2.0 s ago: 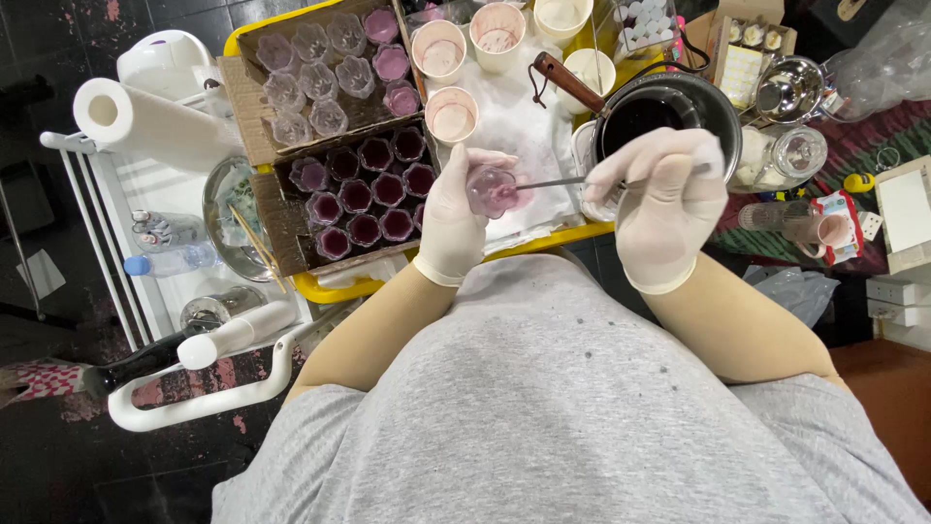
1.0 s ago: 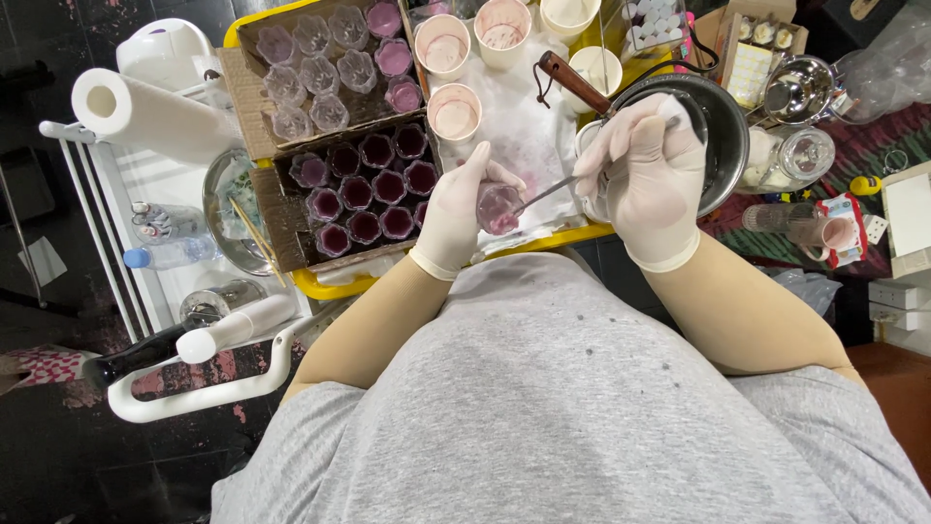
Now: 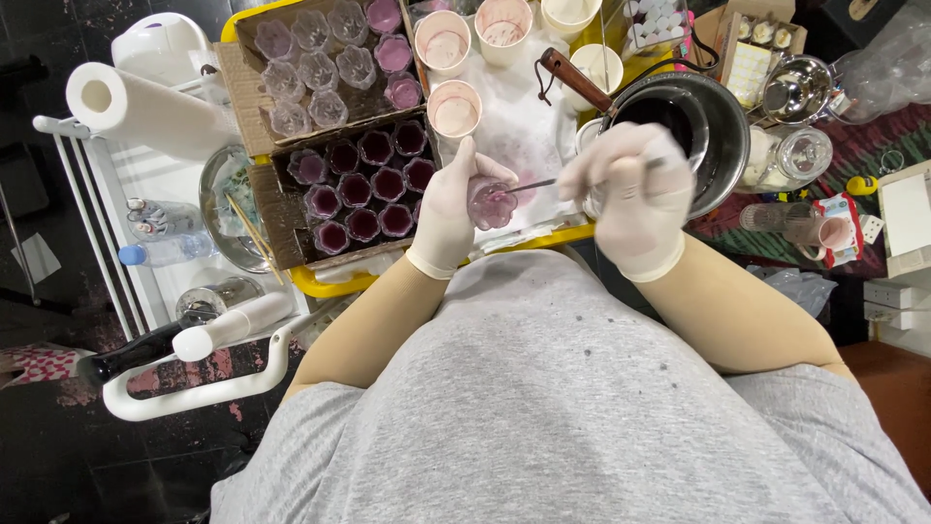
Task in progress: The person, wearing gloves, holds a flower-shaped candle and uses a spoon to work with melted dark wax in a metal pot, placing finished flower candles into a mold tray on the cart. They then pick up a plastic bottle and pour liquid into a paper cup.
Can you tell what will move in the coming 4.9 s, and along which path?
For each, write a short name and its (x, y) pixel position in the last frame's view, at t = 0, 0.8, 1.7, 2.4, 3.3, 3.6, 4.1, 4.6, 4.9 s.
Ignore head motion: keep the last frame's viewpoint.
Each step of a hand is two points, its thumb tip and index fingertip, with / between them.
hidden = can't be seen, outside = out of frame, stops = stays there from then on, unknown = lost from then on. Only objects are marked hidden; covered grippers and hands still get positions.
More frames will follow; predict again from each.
clear flower-shaped candle cup: (490, 202) (499, 208) (487, 183) (470, 183) (444, 179) (424, 190) (395, 203) (406, 203) (408, 200)
long thin metal spoon: (557, 182) (570, 181) (765, 147) (691, 176) (676, 171) stops
left hand: (462, 141)/(506, 181) (472, 141)/(518, 191) (450, 131)/(498, 163) (438, 136)/(483, 164) (408, 134)/(455, 159) (387, 147)/(437, 168) (354, 165)/(405, 180) (365, 161)/(415, 180) (370, 158)/(419, 177)
right hand: (624, 171)/(602, 171) (645, 142)/(618, 159) (896, 152)/(828, 159) (673, 217)/(678, 201) (635, 276)/(652, 271) (505, 243)/(501, 231) (479, 229)/(475, 214) stops

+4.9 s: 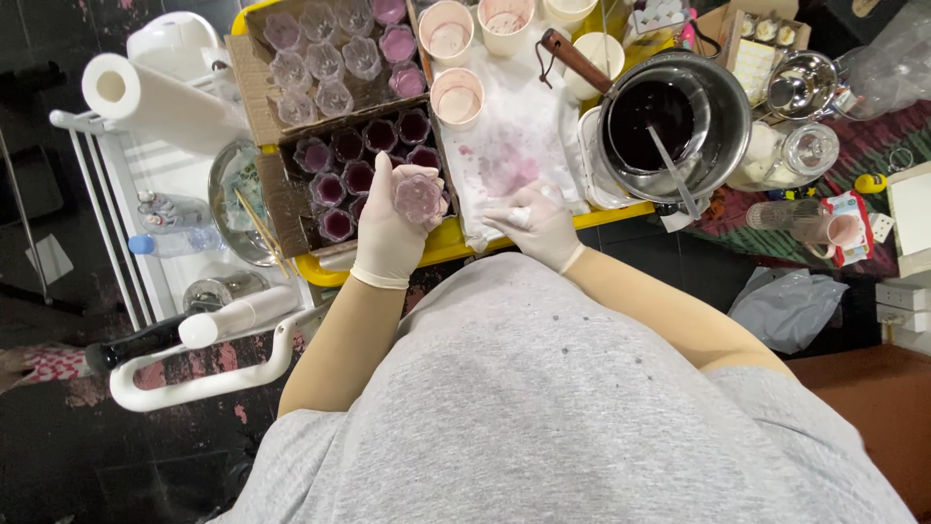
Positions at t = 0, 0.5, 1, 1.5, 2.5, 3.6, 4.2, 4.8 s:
clear flower-shaped candle cup: (416, 198) (466, 173) (478, 171) (479, 171) (479, 167) (484, 169) (524, 173) (548, 172)
long thin metal spoon: (672, 170) (672, 170) (672, 170) (672, 170) (672, 170) (696, 137) (766, 118) (774, 107)
left hand: (379, 157)/(427, 175) (436, 125)/(478, 154) (449, 126)/(491, 152) (450, 125)/(492, 152) (454, 120)/(494, 148) (459, 121)/(501, 152) (495, 127)/(538, 151) (520, 142)/(557, 145)
right hand: (489, 225)/(486, 215) (665, 159)/(694, 145) (675, 119)/(682, 105) (688, 110)/(676, 105) (744, 153)/(678, 133) (688, 178)/(681, 158) (770, 117)/(752, 113) (812, 98)/(787, 88)

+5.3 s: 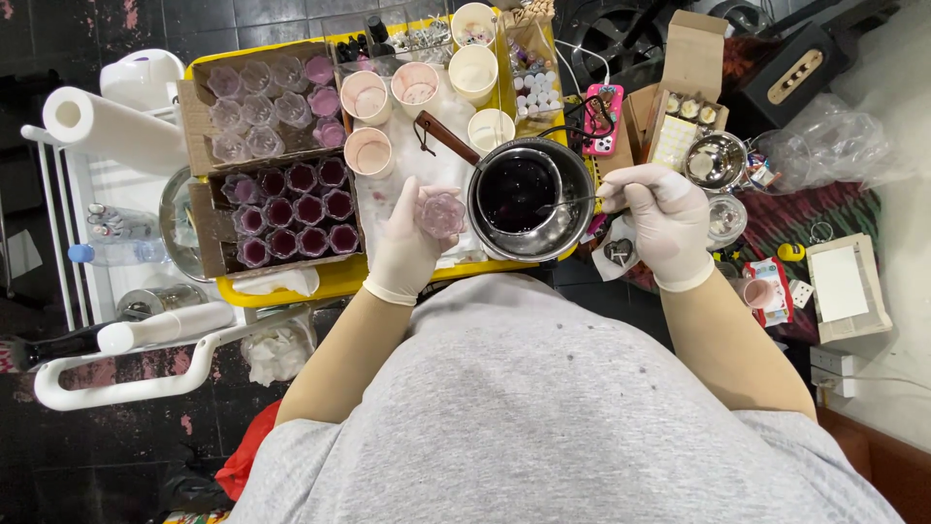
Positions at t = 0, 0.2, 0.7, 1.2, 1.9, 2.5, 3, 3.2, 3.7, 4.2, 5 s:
clear flower-shaped candle cup: (442, 215) (444, 214) (468, 209) (487, 200) (510, 181) (501, 186) (503, 159) stops
long thin metal spoon: (576, 199) (579, 188) (577, 191) (579, 188) (549, 197) (528, 206) (534, 186) (545, 179) (543, 190) (538, 205) (525, 200)
left hand: (410, 179)/(451, 190) (420, 186)/(454, 188) (444, 185)/(471, 182) (469, 155)/(497, 178) (496, 141)/(526, 161) (520, 184)/(515, 159) (478, 111)/(503, 135) (482, 113)/(505, 136) (489, 115)/(510, 141) (494, 118)/(501, 128) (494, 120)/(499, 134)
right hand: (627, 184)/(616, 177) (626, 186)/(614, 180) (611, 197)/(602, 192) (625, 206)/(617, 202) (607, 252)/(598, 222) (548, 253)/(554, 242) (572, 232)/(564, 214) (586, 224)/(582, 204) (597, 231)/(588, 217) (568, 222)/(569, 218) (545, 219)/(550, 218)

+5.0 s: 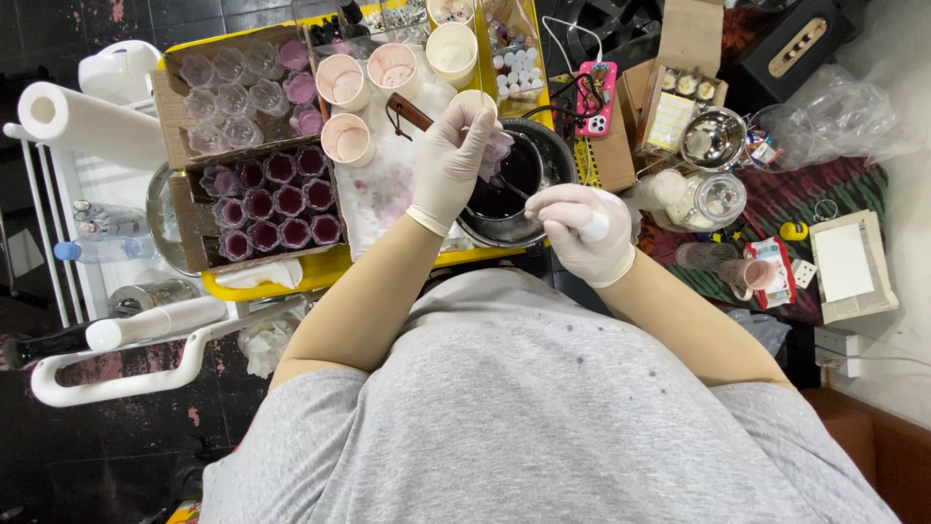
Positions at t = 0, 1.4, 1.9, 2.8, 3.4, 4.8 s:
clear flower-shaped candle cup: (495, 150) (440, 180) (440, 187) (496, 175) (492, 181) (498, 184)
long thin metal spoon: (521, 195) (549, 177) (573, 176) (535, 209) (531, 233) (548, 211)
left hand: (487, 114)/(493, 128) (405, 152)/(434, 157) (416, 157)/(447, 153) (476, 146)/(494, 139) (468, 153)/(485, 141) (469, 151)/(485, 147)
right hand: (542, 214)/(547, 213) (584, 187)/(574, 191) (613, 192)/(601, 194) (582, 254)/(576, 241) (570, 268)/(574, 257) (594, 265)/(589, 248)

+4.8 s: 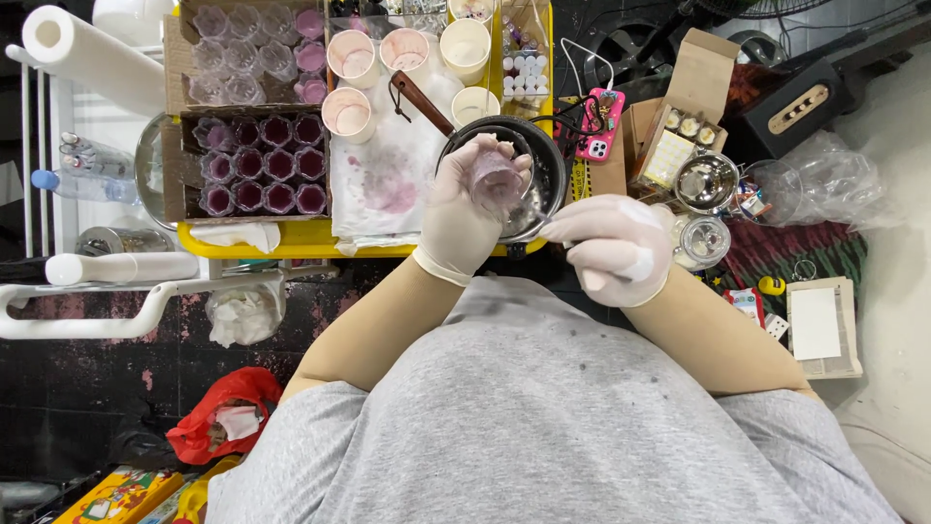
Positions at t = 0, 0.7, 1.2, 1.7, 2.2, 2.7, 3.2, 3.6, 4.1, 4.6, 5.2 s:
clear flower-shaped candle cup: (495, 183) (501, 181) (508, 167) (509, 157) (508, 149) (521, 135) (526, 135) (518, 127) (486, 140) (503, 135) (513, 152)
long thin metal spoon: (535, 213) (545, 214) (539, 197) (538, 191) (547, 184) (547, 168) (548, 179) (549, 185) (559, 175) (582, 179) (559, 182)
left hand: (471, 147)/(487, 145) (479, 146)/(497, 146) (478, 135)/(502, 139) (488, 124)/(507, 109) (493, 113)/(518, 113) (501, 88)/(523, 111) (517, 96)/(531, 108) (511, 83)/(523, 100) (459, 92)/(482, 107) (476, 92)/(501, 97) (506, 125)/(523, 118)
right hand: (571, 271)/(569, 255) (579, 259)/(578, 248) (573, 243)/(575, 228) (576, 237)/(574, 223) (572, 235)/(573, 224) (564, 221)/(568, 213) (575, 233)/(575, 221) (570, 226)/(572, 217) (592, 208)/(590, 205) (647, 220)/(637, 204) (594, 228)/(591, 217)

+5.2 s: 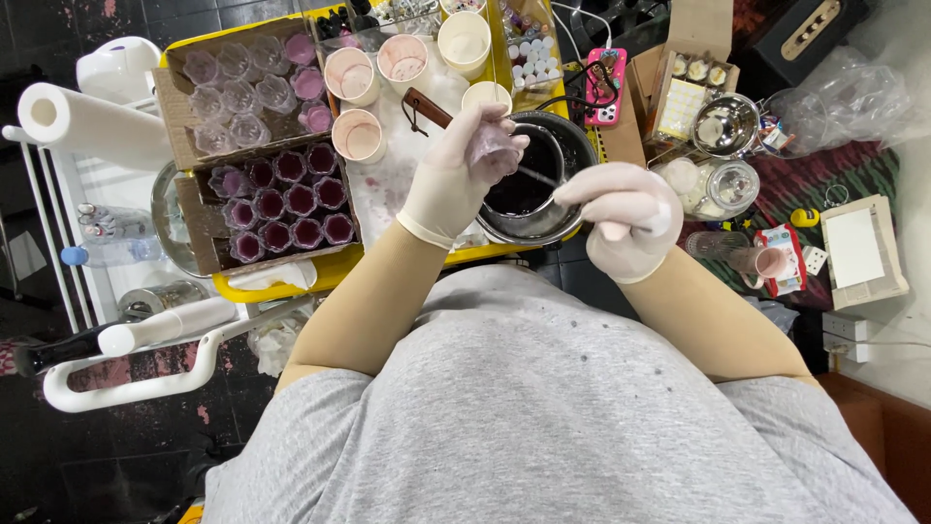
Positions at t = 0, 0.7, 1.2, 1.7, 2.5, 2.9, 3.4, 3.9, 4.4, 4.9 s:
clear flower-shaped candle cup: (492, 150) (504, 141) (522, 127) (493, 114) (496, 147) (504, 144) stops
long thin metal spoon: (543, 179) (543, 177) (552, 179) (567, 181) (533, 191) (544, 178) (542, 183) (512, 204) (519, 210) (533, 191)
left hand: (480, 123)/(496, 113) (488, 104)/(508, 102) (511, 86)/(533, 90) (467, 97)/(485, 68) (496, 111)/(512, 80) (494, 119)/(512, 84) (494, 121)/(521, 84) (492, 110)/(508, 85) (484, 107)/(501, 89) (490, 119)/(506, 98)
right hand: (587, 222)/(582, 209) (589, 220)/(585, 205) (591, 227)/(589, 213) (604, 231)/(608, 221) (563, 243)/(563, 233) (571, 235)/(573, 221) (585, 232)/(583, 218) (524, 301)/(539, 264) (530, 300)/(539, 274) (555, 283)/(561, 253)

